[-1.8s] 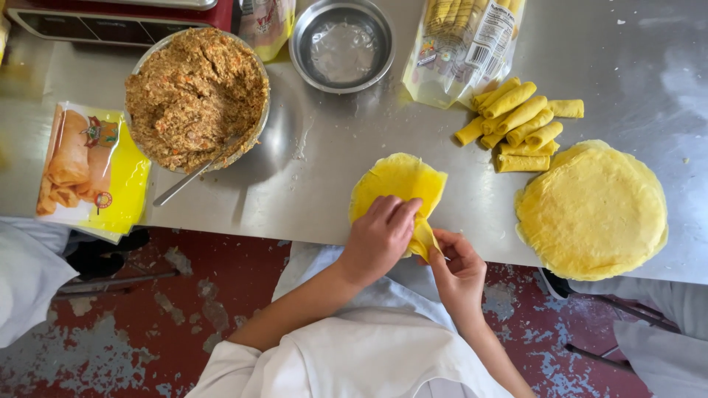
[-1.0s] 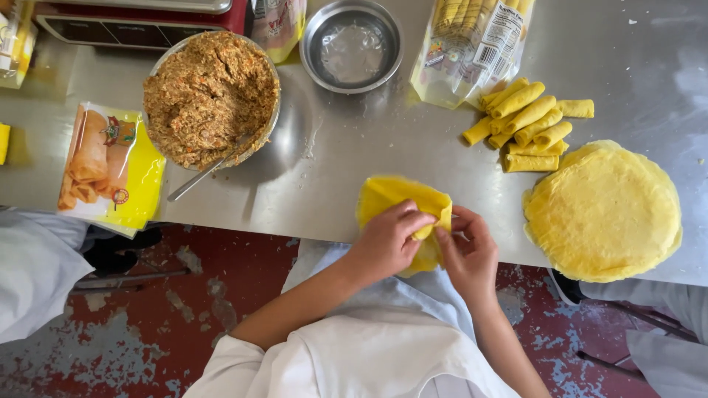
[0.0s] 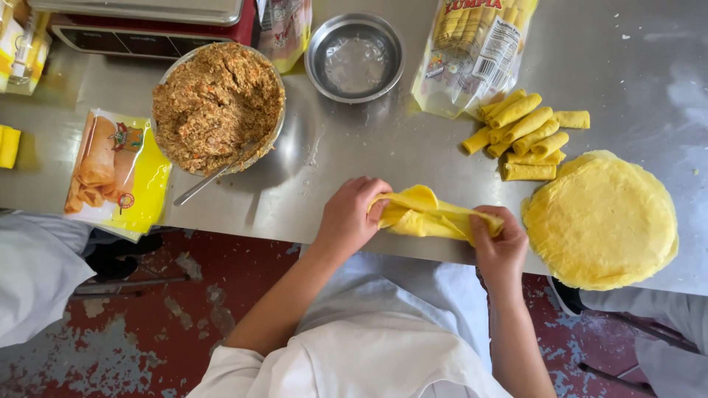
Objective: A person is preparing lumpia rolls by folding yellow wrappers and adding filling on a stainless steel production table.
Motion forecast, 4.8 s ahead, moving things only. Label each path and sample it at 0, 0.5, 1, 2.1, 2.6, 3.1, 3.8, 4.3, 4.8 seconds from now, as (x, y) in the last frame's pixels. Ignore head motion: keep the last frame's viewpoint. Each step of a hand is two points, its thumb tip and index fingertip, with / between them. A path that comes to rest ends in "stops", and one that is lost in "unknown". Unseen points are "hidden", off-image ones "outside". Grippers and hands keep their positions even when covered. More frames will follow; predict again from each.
yellow lumpia wrapper: (445, 221) (500, 235) (685, 315) (390, 194) stops
thin yellow lumpia wrapper: (407, 203) (386, 194) (580, 199) (597, 203) stops
metal fork: (208, 179) (208, 179) (208, 179) (208, 179) hidden hidden (350, 222) (219, 149) (326, 210)
left hand: (387, 201)/(388, 193) (342, 171)/(344, 171) (596, 182)/(613, 137) (301, 195)/(306, 189) (159, 157)/(175, 154) (200, 176)/(209, 161) (318, 230)/(331, 227) (197, 171)/(200, 169) (303, 219)/(312, 213)
right hand: (474, 220)/(475, 213) (558, 238)/(556, 223) outside (408, 254)/(410, 243) (399, 258)/(403, 237) (395, 257)/(398, 240) (407, 248)/(408, 240) stops

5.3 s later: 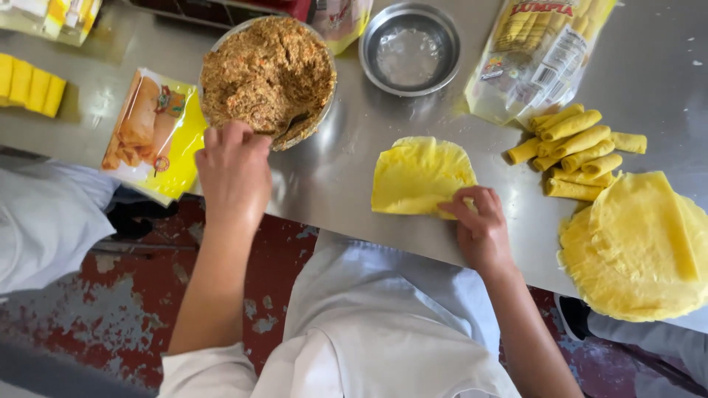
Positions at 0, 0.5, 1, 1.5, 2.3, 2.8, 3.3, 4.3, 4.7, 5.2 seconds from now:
yellow lumpia wrapper: (424, 179) (428, 173) (443, 172) (438, 175) (442, 210) (441, 195) (444, 189) (446, 184) (448, 184) (468, 191)
metal fork: (311, 176) (259, 150) stops
large bunch of yellow lumpia rolls: hidden hidden hidden hidden hidden hidden hidden hidden (621, 161) (499, 218)
left hand: (263, 157)/(267, 148) (397, 199)/(405, 194) (421, 199)/(438, 186) (413, 202)/(428, 200) (446, 200)/(458, 167) (435, 212)/(439, 207) (432, 196)/(436, 199) (446, 198)/(447, 170) (441, 189)/(443, 181) (467, 207)/(475, 176)
right hand: (462, 207)/(445, 208) (444, 213)/(445, 197) (433, 210)/(433, 192) (446, 208)/(443, 190) (455, 246)/(471, 216) (467, 220)/(458, 213) (462, 201)/(452, 198) (527, 181)/(544, 153) (619, 159)/(630, 161) (505, 213)/(506, 191)

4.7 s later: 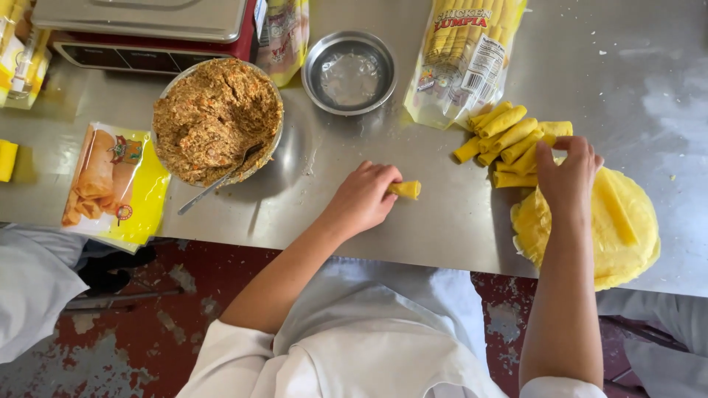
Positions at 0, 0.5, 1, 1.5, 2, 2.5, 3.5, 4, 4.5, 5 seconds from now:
yellow lumpia wrapper: (403, 189) (416, 192) (460, 241) (480, 242) hidden hidden hidden hidden hidden hidden
large bunch of yellow lumpia rolls: (548, 147) (446, 215) (467, 248) (487, 248) (489, 253) (493, 237) (516, 234) (475, 232) (517, 249) (531, 253)
left hand: (393, 195)/(393, 188) (414, 209)/(417, 179) (479, 198)/(482, 195) (451, 222)/(459, 206) (504, 180)/(508, 178) (477, 233)/(489, 207) (498, 223)/(510, 204) (472, 269)/(469, 198) (510, 169)/(510, 167) (566, 157)/(581, 160)
right hand: (544, 145)/(555, 145) (450, 208)/(449, 188) (476, 245)/(472, 223) (486, 250)/(496, 224) (490, 248)/(497, 229) (494, 244)/(509, 218) (520, 243)/(533, 214) (480, 246)/(484, 212) (521, 239)/(526, 220) (531, 243)/(534, 221)

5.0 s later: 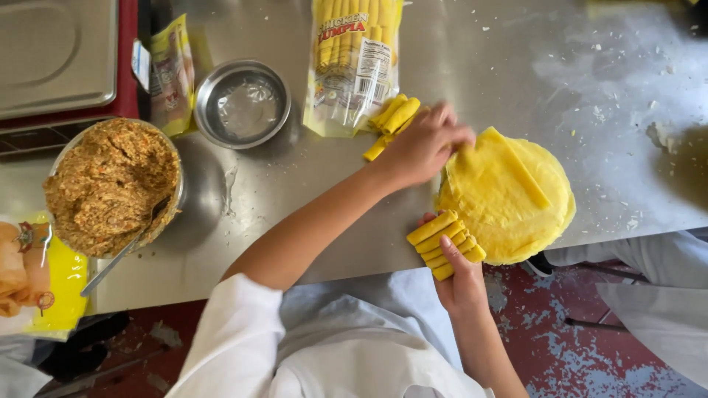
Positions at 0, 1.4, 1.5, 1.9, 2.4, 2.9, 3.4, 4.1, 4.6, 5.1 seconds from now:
chicken lumpia plastic bag: (353, 59) (346, 56) (349, 55) (381, 8) (351, 99) (315, 205) (310, 212) (317, 209) (318, 211) (317, 216)
large bunch of yellow lumpia rolls: (446, 244) (307, 218) (307, 220) (302, 218) (247, 246) (184, 318) (229, 327) (272, 274) (268, 259) (262, 261)
left hand: (453, 145)/(466, 145) (309, 241)/(293, 191) (309, 244)/(293, 193) (302, 239)/(294, 190) (254, 274)/(234, 222) (196, 344)/(174, 286) (227, 354)/(228, 296) (288, 300)/(255, 259) (269, 280)/(267, 249) (255, 291)/(246, 254)
right hand: (441, 236)/(444, 211) (342, 109)/(341, 80) (346, 83)/(342, 81) outside unknown

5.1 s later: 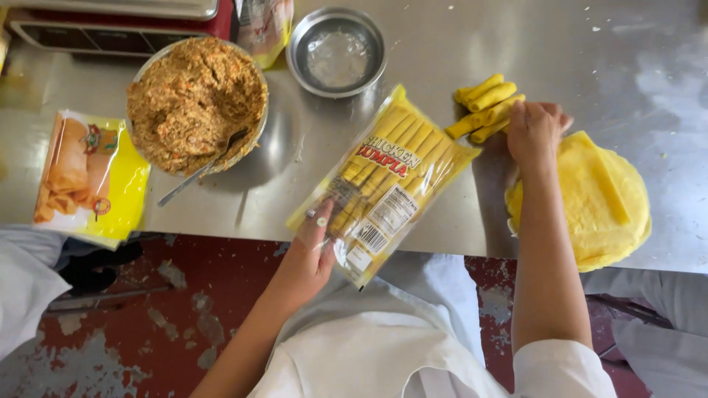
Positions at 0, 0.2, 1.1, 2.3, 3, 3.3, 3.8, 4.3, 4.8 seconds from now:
small bunch of yellow lumpia rolls: hidden (529, 97) (511, 199) (534, 196) (474, 203) (480, 198) (475, 202) (524, 204) (483, 217)
yellow lumpia roll: hidden hidden hidden hidden hidden hidden (462, 195) (485, 183) (473, 175)
left hand: (333, 241)/(334, 202) (313, 260)/(309, 256) (505, 97)/(519, 67) (553, 118)/(569, 99) (454, 196)/(472, 173) (470, 204)/(480, 162) (462, 185)/(477, 150) (468, 194)/(484, 160) (492, 135)/(495, 124)
right hand: (517, 105)/(521, 112) (526, 107)/(543, 102) (515, 200)/(518, 178) (542, 203)/(550, 178) (479, 208)/(485, 181) (483, 205)/(489, 178) (486, 204)/(487, 177) (523, 203)/(541, 177) (493, 220)/(497, 193)

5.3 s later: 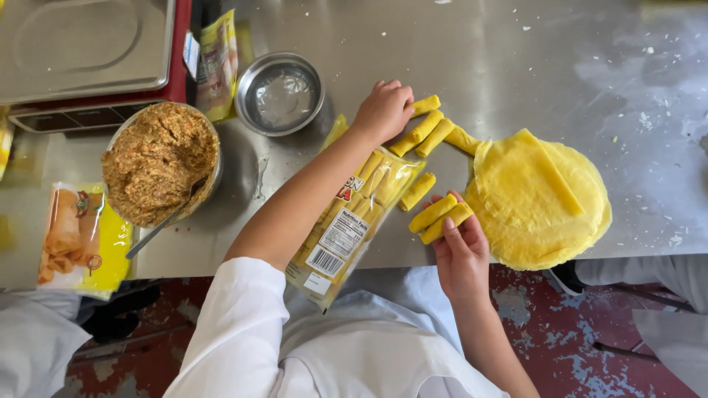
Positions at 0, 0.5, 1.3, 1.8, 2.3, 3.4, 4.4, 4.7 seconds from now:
small bunch of yellow lumpia rolls: (440, 218) (415, 219) (381, 232) (371, 216) (191, 278) (240, 281) (248, 278) (249, 276)
yellow lumpia roll: (421, 106) (398, 204) (366, 222) (356, 208) (174, 276) hidden hidden hidden
left hand: (410, 115)/(406, 110) (400, 221)/(401, 189) (313, 112)/(298, 113) (356, 244)/(355, 201) (193, 301)/(188, 260) (256, 298)/(226, 275) (252, 304)/(234, 281) (257, 304)/(237, 282)
right hand: (447, 223)/(452, 195) (430, 226)/(434, 196) (389, 237)/(395, 203) (385, 229)/(396, 191) (337, 252)/(334, 218) (288, 274)/(259, 236) (241, 267)/(248, 263) (244, 263)/(246, 260)

